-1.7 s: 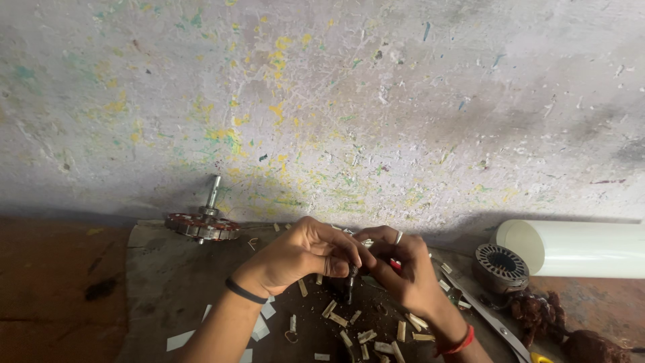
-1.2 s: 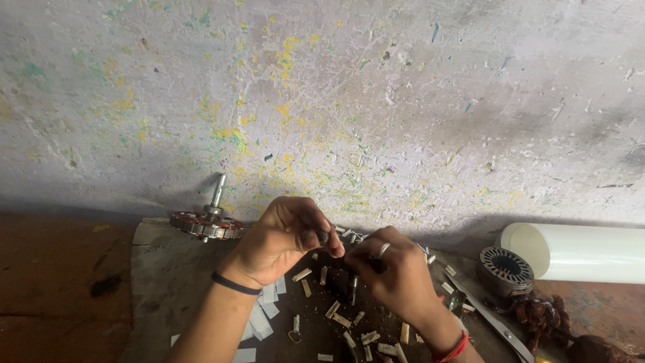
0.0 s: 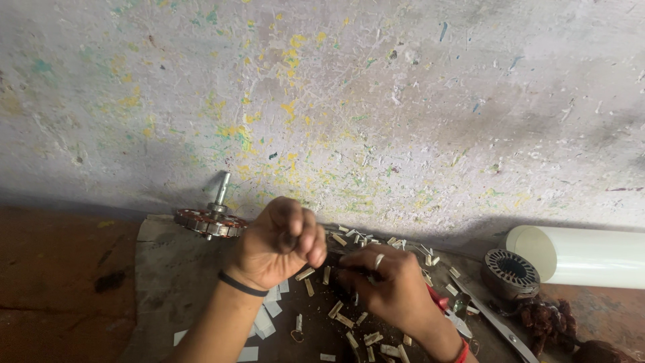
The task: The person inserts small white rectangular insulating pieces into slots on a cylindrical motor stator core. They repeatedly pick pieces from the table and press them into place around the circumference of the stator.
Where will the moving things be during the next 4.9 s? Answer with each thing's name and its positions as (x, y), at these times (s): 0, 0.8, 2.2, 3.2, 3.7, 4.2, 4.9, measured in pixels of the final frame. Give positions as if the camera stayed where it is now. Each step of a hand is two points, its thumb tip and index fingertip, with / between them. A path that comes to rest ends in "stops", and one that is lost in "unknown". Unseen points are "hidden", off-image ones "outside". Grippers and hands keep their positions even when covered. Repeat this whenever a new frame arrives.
left hand: (288, 240)/(296, 232) (288, 196)/(290, 184) (333, 206)/(335, 201) (349, 230)/(351, 222) (359, 233)/(362, 224) (367, 239)/(369, 230) (377, 256)/(376, 245)
right hand: (346, 273)/(345, 263) (348, 307)/(345, 298) (385, 235)/(388, 231) (382, 303)/(375, 299) (358, 257)/(369, 226) (369, 255)/(375, 241) (395, 240)/(393, 238)

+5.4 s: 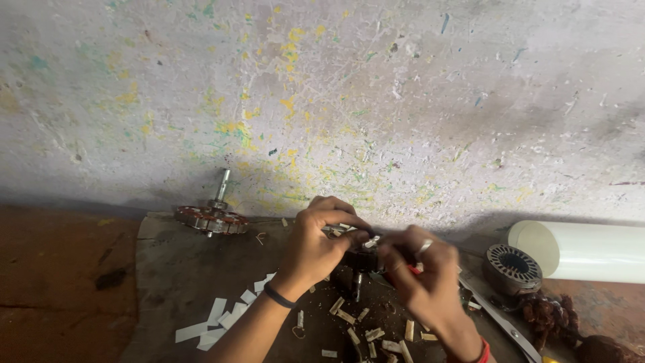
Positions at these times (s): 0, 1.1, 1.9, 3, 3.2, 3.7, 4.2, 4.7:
left hand: (367, 238)/(365, 230) (381, 253)/(379, 241) (368, 233)/(364, 225) (364, 234)/(367, 225) (372, 261)/(374, 254) (342, 251)/(345, 241) (352, 250)/(357, 242) (316, 218)/(319, 215)
right hand: (389, 253)/(382, 249) (390, 236)/(384, 229) (370, 257)/(369, 255) (361, 264)/(361, 252) (368, 279)/(382, 274) (370, 245)/(370, 232) (380, 228)/(384, 224) (362, 285)/(361, 278)

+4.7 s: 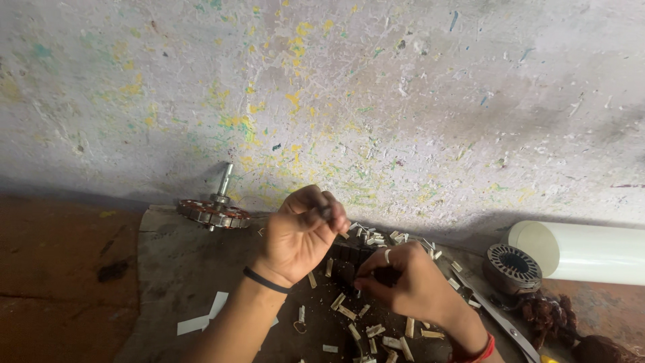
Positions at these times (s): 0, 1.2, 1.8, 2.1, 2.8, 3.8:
left hand: (320, 215)/(322, 212) (307, 216)/(315, 207) (364, 221)/(364, 212) (369, 232)/(367, 227) (372, 233)/(370, 226) (370, 222)/(370, 216)
right hand: (363, 283)/(362, 275) (396, 267)/(369, 245) (360, 250)/(371, 218) (381, 245)/(376, 239) (387, 238)/(388, 233) (379, 286)/(372, 288)

